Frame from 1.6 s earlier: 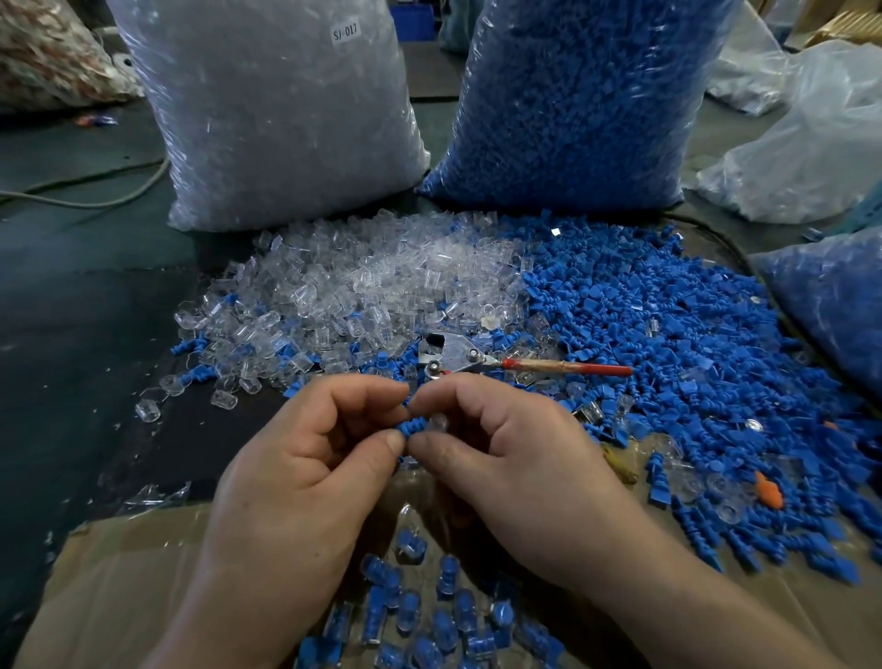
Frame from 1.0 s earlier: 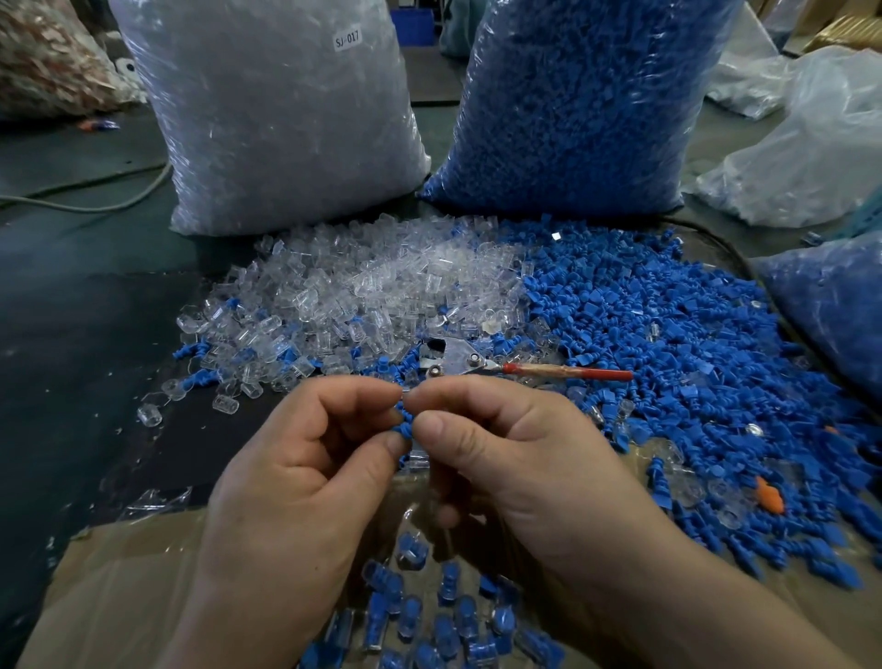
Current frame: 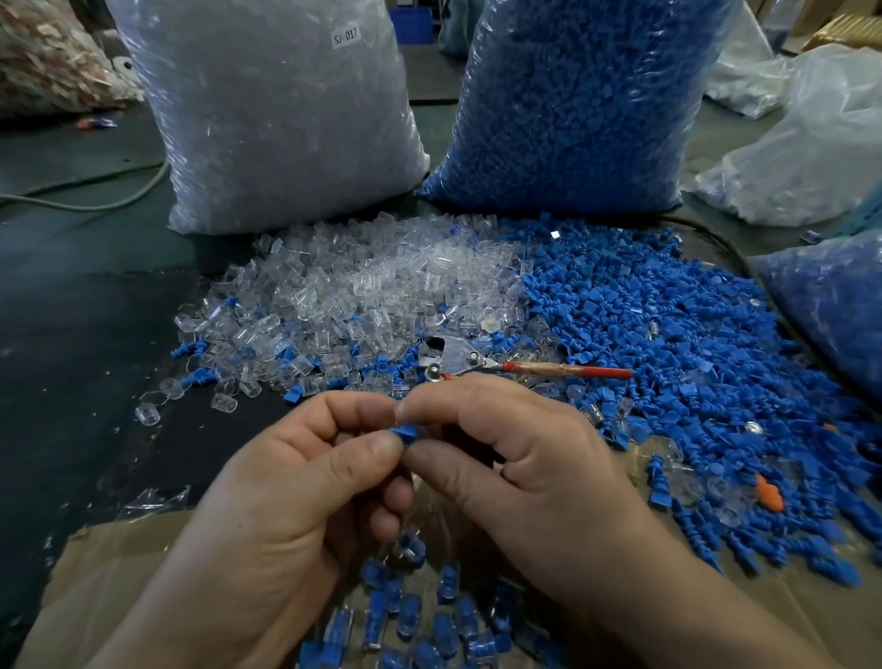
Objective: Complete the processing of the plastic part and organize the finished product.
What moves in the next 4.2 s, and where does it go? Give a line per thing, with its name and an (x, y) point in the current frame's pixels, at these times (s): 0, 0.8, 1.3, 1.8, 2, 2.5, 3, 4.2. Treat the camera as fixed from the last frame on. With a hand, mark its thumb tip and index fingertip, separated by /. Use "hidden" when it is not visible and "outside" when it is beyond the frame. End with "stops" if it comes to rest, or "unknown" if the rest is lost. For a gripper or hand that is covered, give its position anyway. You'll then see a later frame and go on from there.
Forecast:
pliers with red and taped yellow handles: (489, 364) (483, 353) (441, 416) (451, 431) (447, 427) (450, 433) (460, 431) (498, 366)
small blue plastic part with clear cap: (405, 433) (371, 409) (345, 396) (364, 411) (358, 406) (365, 416) (378, 419) (416, 451)
left hand: (423, 508)/(404, 428) (365, 432)/(369, 409) (340, 427)/(342, 398) (366, 441)/(357, 407) (350, 442)/(348, 402) (365, 436)/(357, 412) (384, 432)/(370, 412) (410, 427)/(409, 465)
right hand: (408, 443)/(391, 408) (501, 402)/(506, 338) (488, 466)/(456, 379) (473, 482)/(454, 392) (473, 474)/(455, 394) (470, 481)/(451, 391) (487, 476)/(466, 392) (426, 438)/(465, 481)

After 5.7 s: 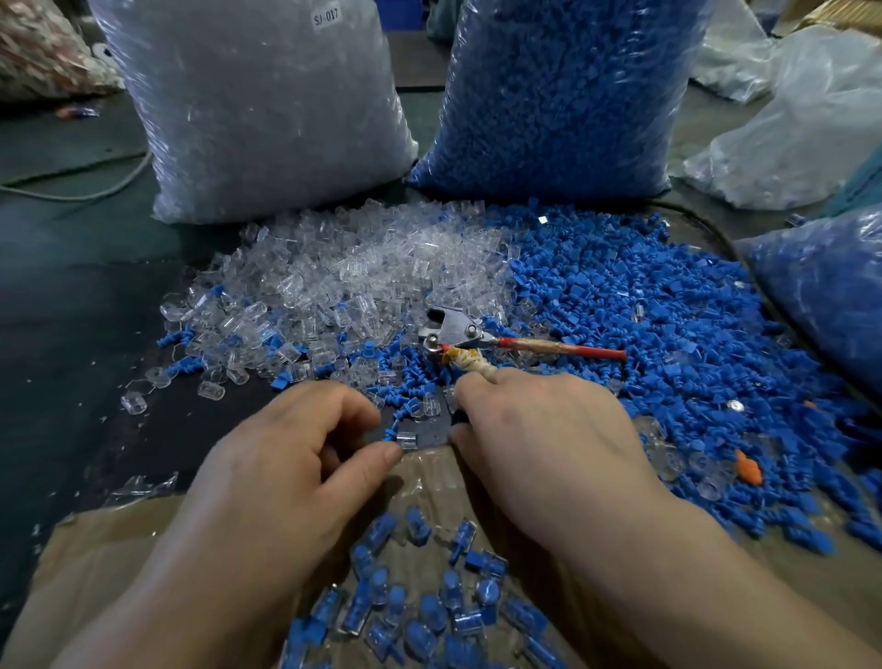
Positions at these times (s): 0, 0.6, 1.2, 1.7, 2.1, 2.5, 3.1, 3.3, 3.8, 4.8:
pliers with red and taped yellow handles: (488, 348) (488, 348) (488, 348) (488, 348) (488, 348) (488, 348) (488, 348) (488, 348) (466, 347) (414, 393)
small blue plastic part: hidden hidden (398, 413) (396, 413) (419, 400) (408, 412) (396, 421) (387, 427) (374, 409) (331, 383)
small clear plastic cap: hidden hidden (395, 429) (391, 431) (389, 395) (399, 416) hidden hidden hidden hidden
left hand: (406, 454)/(388, 427) (416, 454)/(429, 421) (397, 432)/(405, 408) (403, 438)/(405, 417) (387, 414)/(397, 372) (406, 439)/(420, 396) (430, 445)/(403, 377) (415, 445)/(401, 400) (375, 429)/(366, 397) (329, 406)/(336, 374)
right hand: (469, 410)/(476, 402) (444, 423)/(445, 434) (412, 415)/(394, 404) (410, 417)/(391, 415) (423, 403)/(407, 383) (415, 411)/(401, 392) (407, 423)/(388, 403) (399, 434)/(379, 404) (455, 401)/(468, 312) (467, 439)/(448, 357)

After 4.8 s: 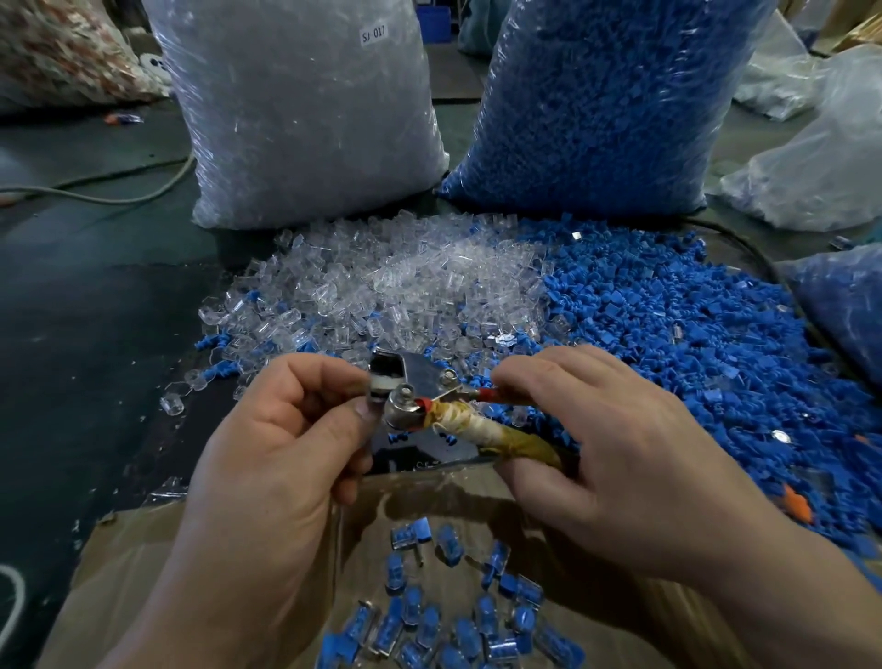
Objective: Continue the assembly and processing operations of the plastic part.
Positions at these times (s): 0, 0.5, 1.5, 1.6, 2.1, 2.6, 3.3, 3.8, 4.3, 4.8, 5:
pliers with red and taped yellow handles: (458, 414) (469, 418) (520, 373) (525, 359) stops
small blue plastic part: (371, 397) (377, 398) (422, 436) (432, 440) (438, 443) hidden hidden hidden hidden hidden hidden
small clear plastic cap: hidden hidden hidden hidden hidden hidden hidden hidden (393, 409) (401, 429) (423, 446)
left hand: (368, 420)/(376, 388) (387, 412)/(372, 387) (414, 441)/(418, 414) (424, 448)/(428, 420) (425, 421)/(423, 466) (424, 508)/(423, 503) (431, 450)/(411, 378) (402, 449)/(420, 428) (380, 413)/(380, 394) (397, 430)/(392, 416) (422, 451)/(423, 435)
right hand: (506, 461)/(485, 375) (498, 466)/(476, 381) (491, 398)/(513, 353) (442, 441)/(467, 428) (439, 449)/(463, 480) (460, 469)/(503, 489) (447, 437)/(454, 416) (454, 424)/(479, 423) (471, 395)/(468, 405) (434, 434)/(442, 416) (434, 448)/(425, 433)

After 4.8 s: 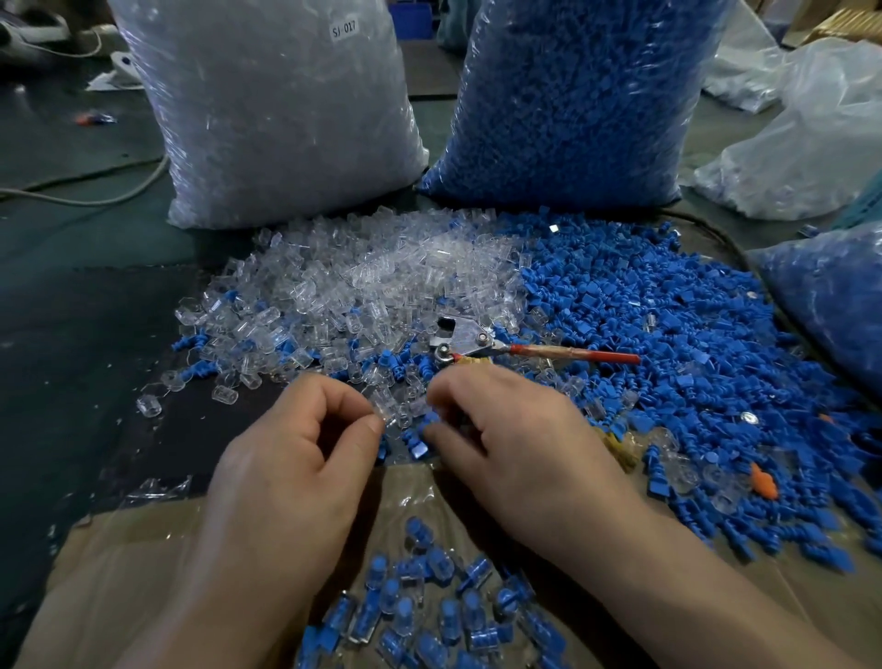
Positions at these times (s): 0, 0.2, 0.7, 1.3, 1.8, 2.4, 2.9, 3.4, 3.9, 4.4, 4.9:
pliers with red and taped yellow handles: (499, 350) (499, 350) (499, 350) (499, 350) (499, 350) (499, 350) (493, 356) (443, 408) (453, 417) (486, 370) (499, 354)
small blue plastic part: hidden (421, 441) (430, 401) (416, 420) (412, 408) (399, 412) (389, 414) (359, 397) (363, 402) (372, 416) (412, 427)
small clear plastic cap: (382, 418) (403, 434) (380, 410) (404, 416) (402, 411) (398, 412) hidden hidden hidden hidden hidden
left hand: (377, 419)/(373, 406) (402, 439)/(403, 424) (382, 415)/(375, 407) (401, 432)/(404, 405) (402, 418)/(390, 407) (429, 436)/(398, 413) (385, 435)/(382, 414) (361, 419)/(361, 387) (360, 425)/(364, 396) (362, 428)/(368, 412) (409, 440)/(414, 402)
right hand: (414, 422)/(421, 405) (415, 436)/(407, 423) (429, 405)/(421, 394) (407, 424)/(392, 398) (420, 413)/(411, 407) (423, 433)/(396, 390) (497, 385)/(507, 329) (471, 454)/(449, 374) (467, 457)/(453, 402) (484, 405)/(497, 342) (422, 448)/(426, 442)

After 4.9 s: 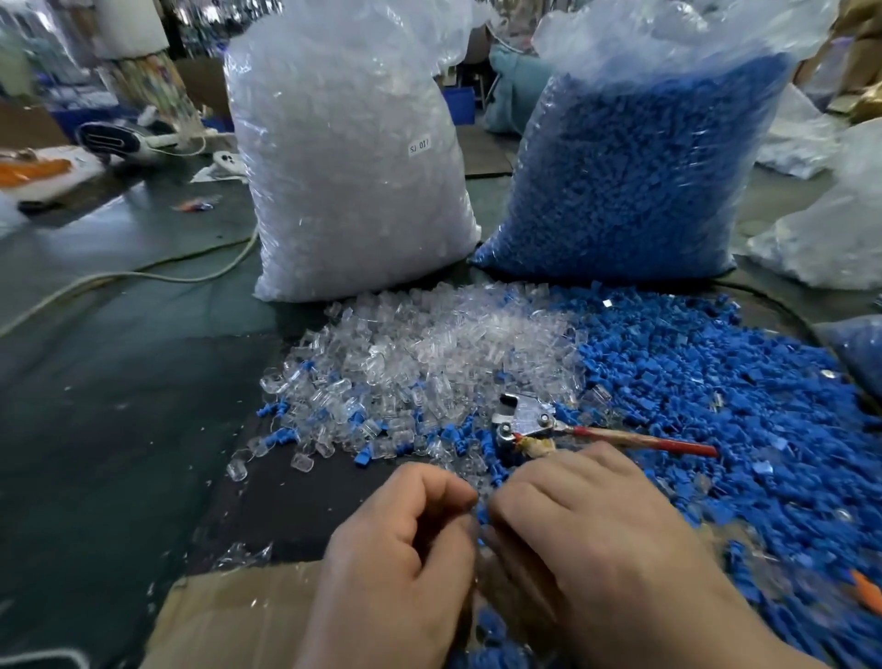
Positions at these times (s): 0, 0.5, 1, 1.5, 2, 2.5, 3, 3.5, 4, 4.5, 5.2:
pliers with red and taped yellow handles: (561, 432) (561, 432) (561, 432) (561, 432) (561, 432) (561, 432) (561, 432) (561, 432) (561, 432) (548, 440) (527, 483)
small blue plastic part: hidden hidden hidden hidden hidden hidden hidden (494, 503) (487, 505) (463, 493) (442, 479)
small clear plastic cap: hidden hidden hidden hidden (460, 504) (458, 490) (472, 499) (481, 503) hidden hidden hidden
left hand: (476, 524)/(484, 487) (489, 491)/(486, 518) (467, 588)/(478, 540) (465, 519)/(464, 440) (456, 528)/(468, 506) (464, 509)/(459, 494) (472, 514)/(468, 496) (491, 520)/(476, 486) (487, 534)/(488, 496) (459, 517)/(453, 493) (436, 508)/(436, 481)
right hand: (492, 535)/(493, 527) (477, 527)/(512, 559) (528, 539)/(570, 546) (453, 540)/(477, 479) (486, 505)/(509, 512) (529, 532)/(502, 520) (500, 529)/(496, 524) (486, 517)/(493, 482) (497, 512)/(473, 502) (530, 501)/(555, 390) (553, 529)/(536, 467)

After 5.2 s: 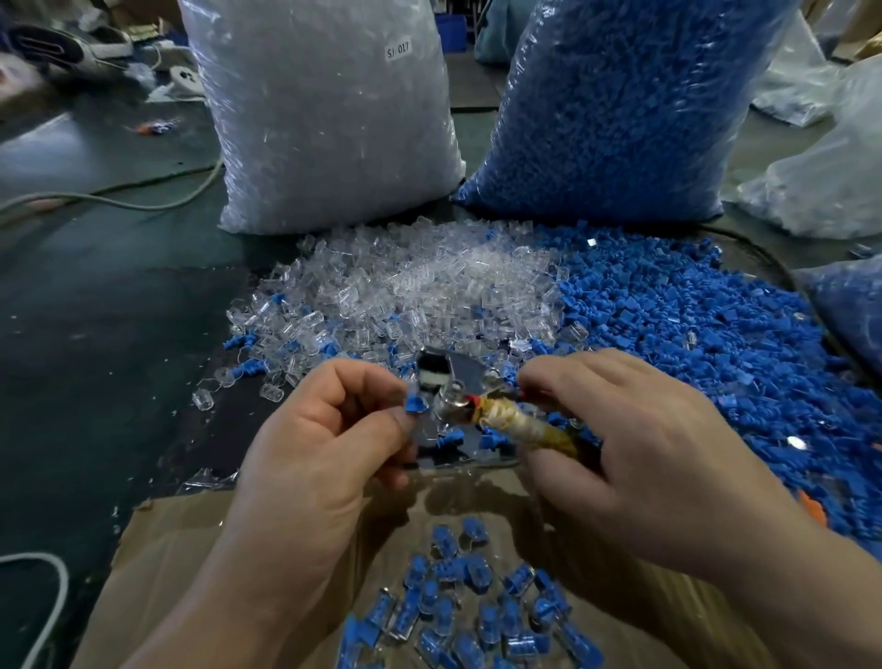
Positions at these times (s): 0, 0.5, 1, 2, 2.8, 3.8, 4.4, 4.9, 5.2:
pliers with red and taped yellow handles: (502, 410) (502, 430) (515, 413) (536, 371) stops
small blue plastic part: (415, 404) (417, 414) (395, 395) (461, 433) hidden hidden hidden hidden hidden
small clear plastic cap: hidden hidden hidden hidden hidden hidden (392, 415) (398, 421) (412, 413)
left hand: (407, 431)/(408, 406) (410, 441)/(418, 412) (386, 414)/(398, 395) (443, 414)/(453, 413) (459, 510)/(458, 495) (420, 455)/(447, 428) (374, 415)/(396, 403) (403, 436)/(412, 396) (401, 410)/(409, 411)
right hand: (525, 450)/(511, 396) (510, 467)/(489, 401) (508, 447)/(514, 390) (475, 433)/(476, 440) (464, 474)/(489, 477) (469, 450)/(432, 420) (440, 458)/(428, 435) (459, 436)/(454, 430) (496, 388)/(476, 380)

